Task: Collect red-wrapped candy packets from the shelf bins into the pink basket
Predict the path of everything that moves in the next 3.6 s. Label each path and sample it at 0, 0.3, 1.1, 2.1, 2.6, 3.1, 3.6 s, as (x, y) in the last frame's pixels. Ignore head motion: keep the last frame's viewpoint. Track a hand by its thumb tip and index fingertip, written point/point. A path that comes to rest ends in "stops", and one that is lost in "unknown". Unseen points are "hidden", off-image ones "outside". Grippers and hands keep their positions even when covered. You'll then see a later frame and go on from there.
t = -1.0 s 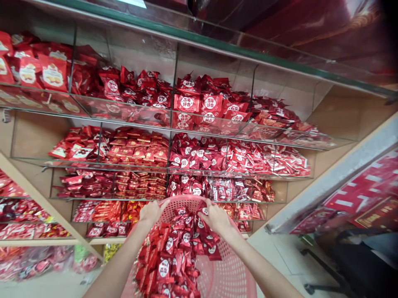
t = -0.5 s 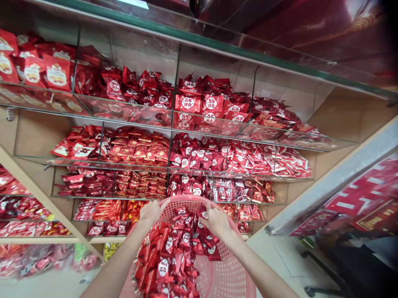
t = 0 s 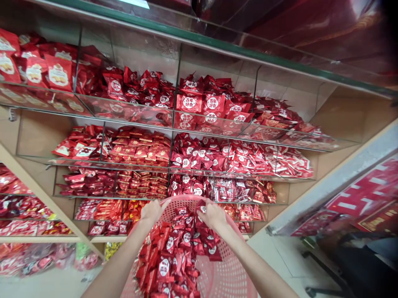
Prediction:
pink plastic basket: (190, 257) (190, 257) (187, 262) (187, 264) (191, 248) (193, 244) (192, 241)
dark red candy packet: (201, 214) (203, 217) (211, 222) (211, 223) hidden hidden hidden
right hand: (200, 210)/(207, 202) (205, 214)/(211, 205) (203, 257)/(209, 245) (220, 251)/(216, 239) (201, 215)/(204, 207) (193, 149)/(200, 151) (196, 142)/(196, 149)

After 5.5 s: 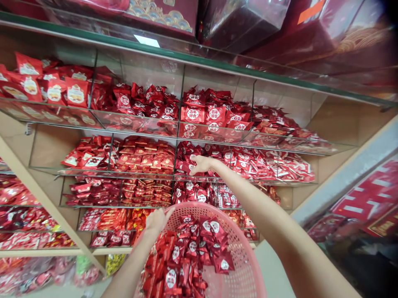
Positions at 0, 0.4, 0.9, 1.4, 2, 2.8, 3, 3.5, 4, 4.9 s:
pink plastic basket: (198, 258) (197, 264) (194, 272) (195, 274) (194, 276) stops
dark red candy packet: hidden (203, 168) (217, 266) (218, 278) outside outside outside (214, 297) (217, 269) (214, 277)

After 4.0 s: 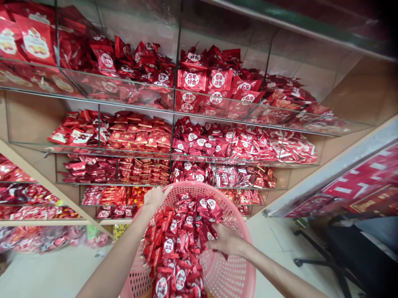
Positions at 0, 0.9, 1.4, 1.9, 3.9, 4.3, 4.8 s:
pink plastic basket: (190, 244) (189, 245) (189, 246) (189, 244) (192, 234) (193, 228) (193, 228)
dark red candy packet: (211, 238) (208, 244) (209, 240) (208, 241) (201, 238) stops
right hand: (211, 242)/(213, 238) (208, 260)/(203, 234) (213, 252)/(208, 240) (203, 235)/(207, 235) (205, 198)/(199, 196) (204, 144)/(191, 141) (200, 148)/(199, 141)

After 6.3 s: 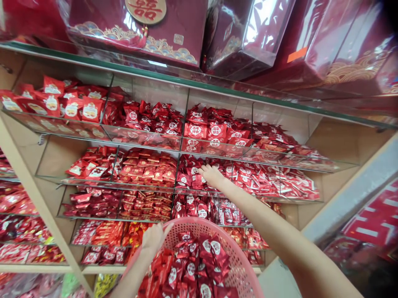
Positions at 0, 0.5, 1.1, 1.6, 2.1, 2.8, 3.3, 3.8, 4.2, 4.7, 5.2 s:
pink plastic basket: (194, 269) (194, 270) (194, 270) (195, 278) outside outside outside outside outside outside (197, 282)
dark red candy packet: hidden hidden (194, 162) (190, 176) (205, 222) (226, 279) (220, 283) (211, 263) (214, 278) (209, 280) (207, 283)
right hand: (206, 178)/(199, 172) (200, 176)/(197, 167) (192, 168)/(192, 160) (194, 183)/(193, 173) (206, 232)/(204, 219) (234, 277)/(227, 274) outside/(213, 274) (207, 265)/(214, 254) (210, 291)/(214, 265) (207, 295)/(210, 266) (205, 179)/(199, 178)

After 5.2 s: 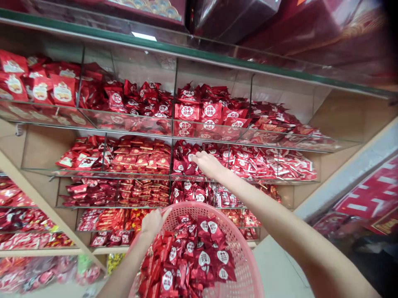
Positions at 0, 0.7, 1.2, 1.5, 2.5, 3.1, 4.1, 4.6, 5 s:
pink plastic basket: (195, 258) (194, 252) (193, 250) (193, 251) (194, 256) (192, 273) stops
dark red candy packet: hidden hidden hidden (184, 157) (182, 164) (206, 189) (209, 248) stops
right hand: (200, 165)/(194, 164) (188, 162)/(186, 160) (183, 173)/(182, 163) (181, 161)/(183, 159) (173, 155)/(177, 157) (200, 191)/(199, 191) (211, 262)/(208, 243) (206, 266)/(204, 241) (207, 266)/(209, 245)

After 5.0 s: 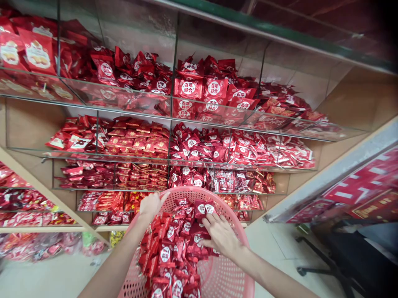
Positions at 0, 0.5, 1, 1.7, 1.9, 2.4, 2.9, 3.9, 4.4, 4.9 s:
pink plastic basket: (187, 248) (187, 247) (190, 236) (188, 227) (188, 226) (187, 223) (187, 223) (187, 225) (187, 225) (187, 228)
right hand: (202, 243)/(205, 225) (203, 237)/(206, 223) (191, 208)/(199, 199) (189, 140)/(186, 139) (188, 143)/(185, 140) (175, 128)/(179, 127) (172, 129)/(177, 132) (178, 151)/(182, 140) (173, 134)/(179, 131) (171, 142)/(178, 140)

